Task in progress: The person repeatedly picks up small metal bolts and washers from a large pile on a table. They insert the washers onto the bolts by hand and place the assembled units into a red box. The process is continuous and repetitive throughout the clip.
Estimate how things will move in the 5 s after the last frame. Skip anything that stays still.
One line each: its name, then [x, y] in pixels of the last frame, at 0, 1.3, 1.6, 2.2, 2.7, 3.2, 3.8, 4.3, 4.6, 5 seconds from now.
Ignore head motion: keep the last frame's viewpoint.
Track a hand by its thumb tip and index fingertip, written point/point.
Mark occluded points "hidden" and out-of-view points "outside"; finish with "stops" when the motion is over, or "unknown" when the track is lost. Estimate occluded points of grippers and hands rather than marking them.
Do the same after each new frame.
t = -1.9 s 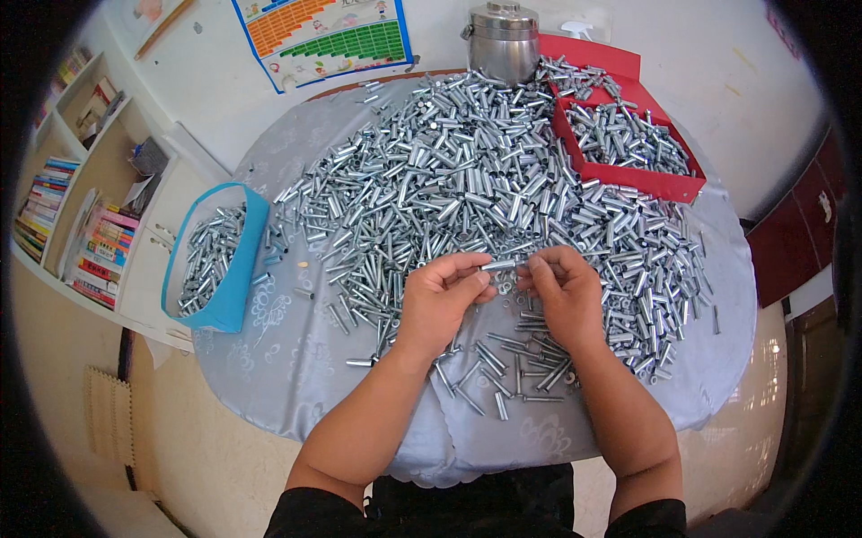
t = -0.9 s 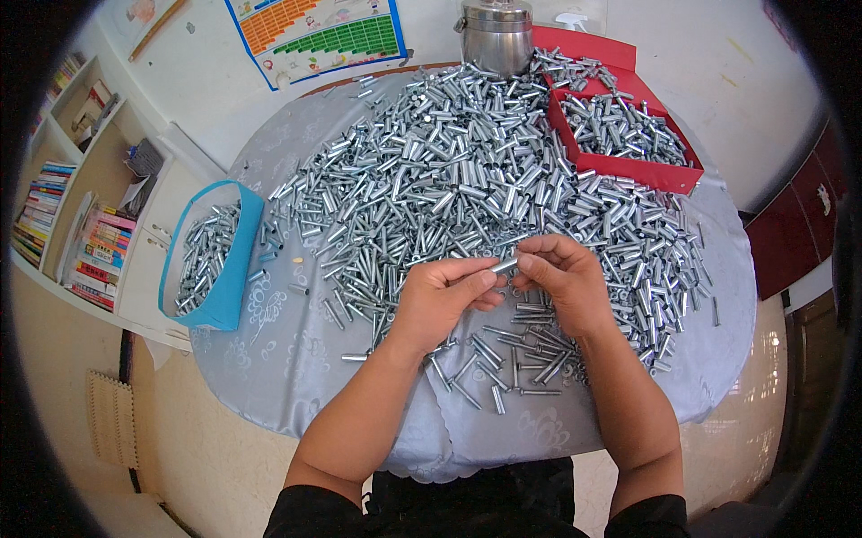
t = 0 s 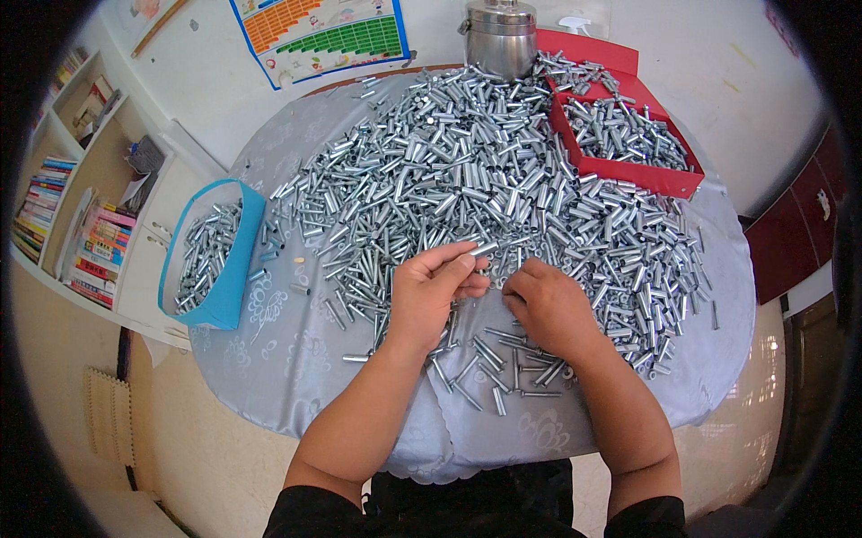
silver bolt with sleeve: [482, 249] [485, 250] [492, 257] [498, 263] [487, 251] [489, 252] [496, 260] [505, 269] stops
left hand: [467, 258]/[474, 246] [468, 259]/[475, 247] [475, 265]/[483, 251] [481, 269]/[489, 256] [469, 260]/[478, 248] [470, 260]/[477, 248] [478, 267]/[486, 253] [487, 274]/[495, 260] stops
right hand: [512, 301]/[516, 294] [524, 307]/[521, 299] [535, 265]/[536, 259] [524, 270]/[523, 255] [519, 273]/[522, 263] [519, 278]/[520, 264] [529, 266]/[522, 255] [532, 260]/[532, 283] [546, 243]/[537, 265] [535, 266]/[531, 274]

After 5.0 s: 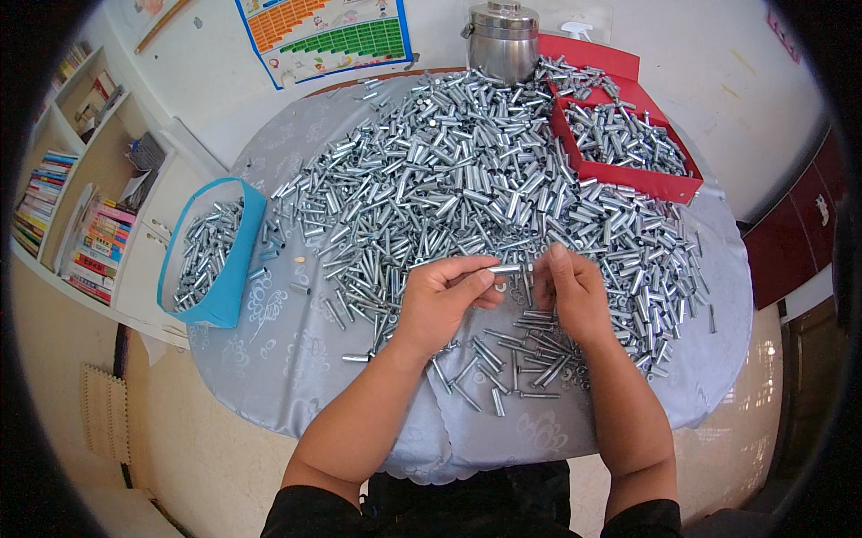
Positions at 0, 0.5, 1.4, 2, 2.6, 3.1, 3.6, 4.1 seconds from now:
silver bolt with sleeve: [504, 269] [500, 267] [509, 264] [592, 173] hidden hidden hidden hidden
silver threaded bolt: hidden hidden hidden hidden hidden hidden [461, 291] [468, 273]
left hand: [487, 274]/[495, 261] [485, 272]/[492, 259] [491, 269]/[498, 256] [435, 248]/[438, 232] [420, 259]/[421, 250] [442, 303]/[438, 277] [454, 300]/[464, 283] [454, 277]/[458, 260]
right hand: [535, 268]/[531, 277] [533, 262]/[531, 274] [530, 264]/[523, 268] [616, 218]/[596, 213] [598, 225]/[580, 231] [583, 231]/[570, 238] [576, 235]/[569, 237] [538, 258]/[538, 227]

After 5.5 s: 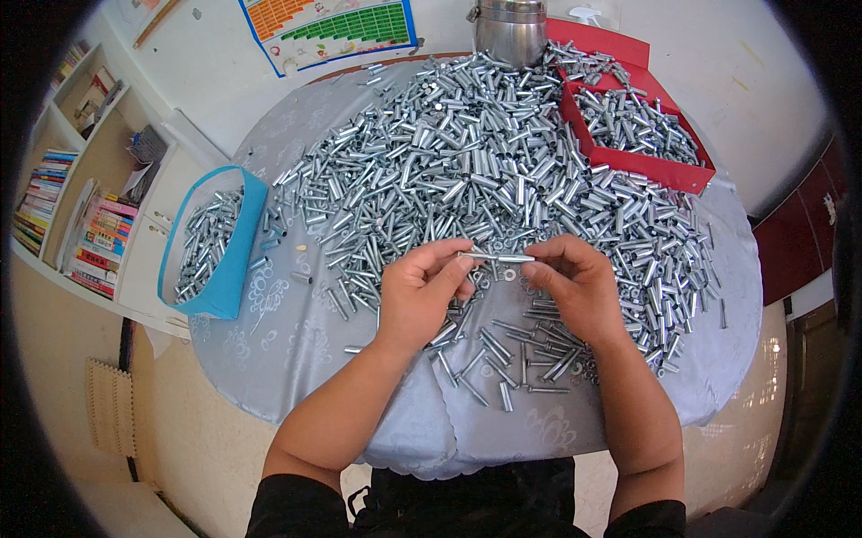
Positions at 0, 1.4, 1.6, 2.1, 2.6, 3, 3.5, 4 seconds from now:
silver metal sleeve: [516, 258] [512, 257] [508, 262] [483, 253] [483, 256] [482, 255] [484, 257] [490, 262]
left hand: [465, 262]/[469, 246] [472, 266]/[482, 249] [478, 276]/[486, 255] [471, 265]/[474, 249] [469, 265]/[471, 248] [469, 266]/[472, 248] [471, 266]/[473, 250] [474, 272]/[479, 252]
right hand: [531, 265]/[529, 256] [532, 267]/[527, 252] [527, 273]/[523, 257] [529, 270]/[531, 260] [519, 282]/[522, 272] [519, 283]/[521, 273] [518, 287]/[519, 274] [532, 265]/[537, 260]

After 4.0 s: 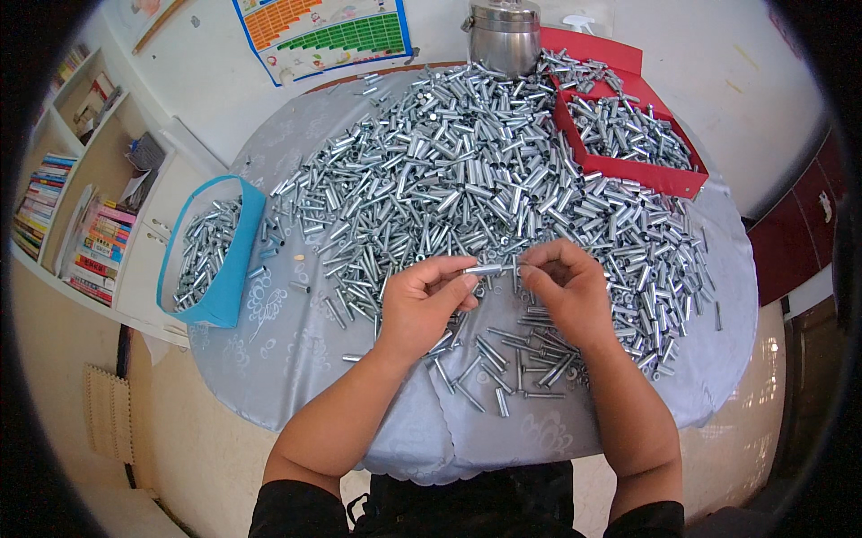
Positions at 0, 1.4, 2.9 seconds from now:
small metal washer: [519, 268] [499, 260] [508, 269]
right hand: [526, 273]/[531, 268] [513, 294]/[512, 287] [529, 266]/[529, 256]

